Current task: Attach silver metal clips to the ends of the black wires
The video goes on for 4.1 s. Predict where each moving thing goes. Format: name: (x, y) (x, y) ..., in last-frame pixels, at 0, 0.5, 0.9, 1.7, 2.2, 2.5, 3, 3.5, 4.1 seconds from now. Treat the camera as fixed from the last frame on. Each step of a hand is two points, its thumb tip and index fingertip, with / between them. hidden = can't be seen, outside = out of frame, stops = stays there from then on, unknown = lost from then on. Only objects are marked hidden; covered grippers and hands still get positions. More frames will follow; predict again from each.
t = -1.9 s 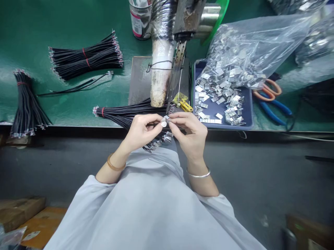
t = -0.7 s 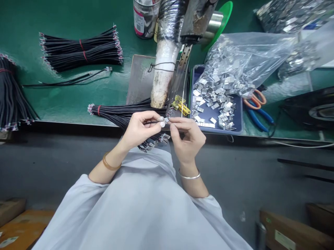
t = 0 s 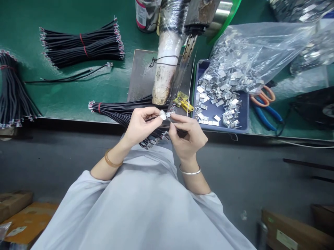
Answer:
silver metal clip: (169, 115) (176, 111) (177, 113) (175, 120) (168, 121) (169, 120) (169, 116) (171, 114) (170, 111)
left hand: (169, 117)/(164, 121) (169, 117)/(165, 120) (172, 117)/(165, 122) (170, 122)/(163, 126) (165, 122)/(160, 126) (165, 123)/(163, 127) (165, 117)/(164, 123) (165, 116)/(167, 121) (164, 114)/(166, 119)
right hand: (170, 122)/(169, 128) (175, 120)/(174, 126) (176, 120)/(177, 124) (177, 119)/(180, 125) (172, 124)/(173, 130) (170, 123)/(170, 130) (171, 121)/(170, 124) (172, 118)/(170, 123) (171, 117)/(170, 125)

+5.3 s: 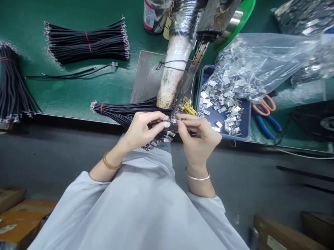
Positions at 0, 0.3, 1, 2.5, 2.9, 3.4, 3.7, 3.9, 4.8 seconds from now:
silver metal clip: (174, 121) (171, 120) (174, 118) (175, 121) (175, 118) (175, 116) (175, 117) (176, 114) (172, 134)
left hand: (169, 123)/(165, 127) (168, 122)/(167, 125) (167, 119)/(170, 122) (170, 123)/(168, 129) (168, 118)/(171, 123) (168, 116)/(170, 121) (167, 118)/(170, 123) (168, 115)/(170, 121) (165, 127)/(162, 130)
right hand: (177, 121)/(177, 125) (174, 121)/(175, 126) (174, 121)/(174, 128) (203, 128)/(207, 121) (175, 122)/(174, 126) (174, 122)/(173, 128) (173, 122)/(171, 126) (174, 119)/(170, 122) (243, 122)/(252, 117)

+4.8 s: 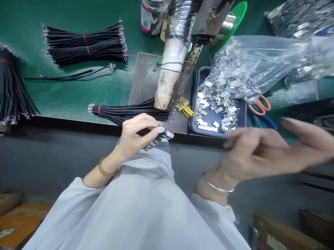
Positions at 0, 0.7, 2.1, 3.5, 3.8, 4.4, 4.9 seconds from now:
silver metal clip: hidden (204, 111) (171, 122) (169, 120) (170, 120) (171, 116) (172, 116)
left hand: (162, 127)/(160, 131) (155, 114)/(154, 117) (163, 126)/(159, 129) (168, 125)/(166, 126) (168, 123)/(166, 126) (171, 118)/(168, 121) (169, 120)/(168, 123)
right hand: (238, 121)/(246, 117) (206, 113)/(210, 116) (176, 126)/(175, 129) (170, 127)/(169, 131) (169, 127)/(167, 132) (172, 121)/(171, 125) (173, 121)/(172, 127)

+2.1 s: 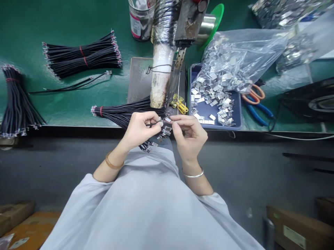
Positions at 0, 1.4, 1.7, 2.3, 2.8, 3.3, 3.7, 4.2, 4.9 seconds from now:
left hand: (161, 124)/(157, 128) (166, 123)/(163, 124) (165, 121)/(164, 124) (168, 116)/(165, 119) (165, 118)/(165, 120) (166, 118)/(165, 121) (165, 120)/(163, 123) (165, 118)/(164, 122) (164, 124)/(164, 131)
right hand: (172, 123)/(172, 125) (168, 124)/(167, 128) (167, 124)/(165, 129) (169, 118)/(168, 122) (170, 119)/(169, 124) (171, 120)/(170, 125) (186, 119)/(188, 116) (169, 120)/(168, 125) (171, 120)/(169, 123)

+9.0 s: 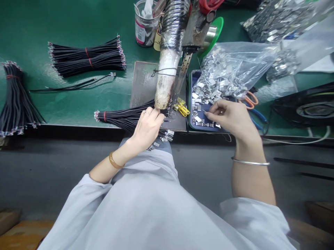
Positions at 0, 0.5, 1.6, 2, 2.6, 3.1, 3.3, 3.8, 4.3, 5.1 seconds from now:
silver metal clip: (205, 112) (189, 118) (169, 121) (169, 121) (170, 118) (171, 120) (172, 124) (174, 119) (172, 115) (171, 114)
left hand: (159, 118)/(161, 123) (166, 122)/(166, 127) (166, 124)/(166, 128) (166, 125)/(166, 128) (168, 122)/(165, 126) (168, 126)/(164, 129) (167, 125)/(164, 127) (168, 121)/(168, 125) (167, 117)/(169, 121) (167, 117)/(167, 122)
right hand: (201, 117)/(210, 116) (191, 120)/(191, 125) (170, 123)/(169, 125) (169, 123)/(169, 125) (173, 122)/(170, 123) (175, 122)/(173, 123) (177, 127)/(176, 127) (170, 129)/(171, 131) (174, 121)/(172, 122) (172, 120)/(172, 124)

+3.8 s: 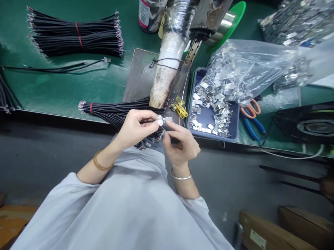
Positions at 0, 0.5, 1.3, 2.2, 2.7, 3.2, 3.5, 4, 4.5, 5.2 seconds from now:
right hand: (163, 132)/(163, 133) (168, 123)/(166, 125) (166, 122)/(165, 126) (167, 122)/(167, 127) (167, 123)/(168, 130) (167, 122)/(167, 126) (166, 124)/(166, 129) (169, 121)/(171, 125) (186, 129)/(190, 125) (166, 122)/(167, 126)

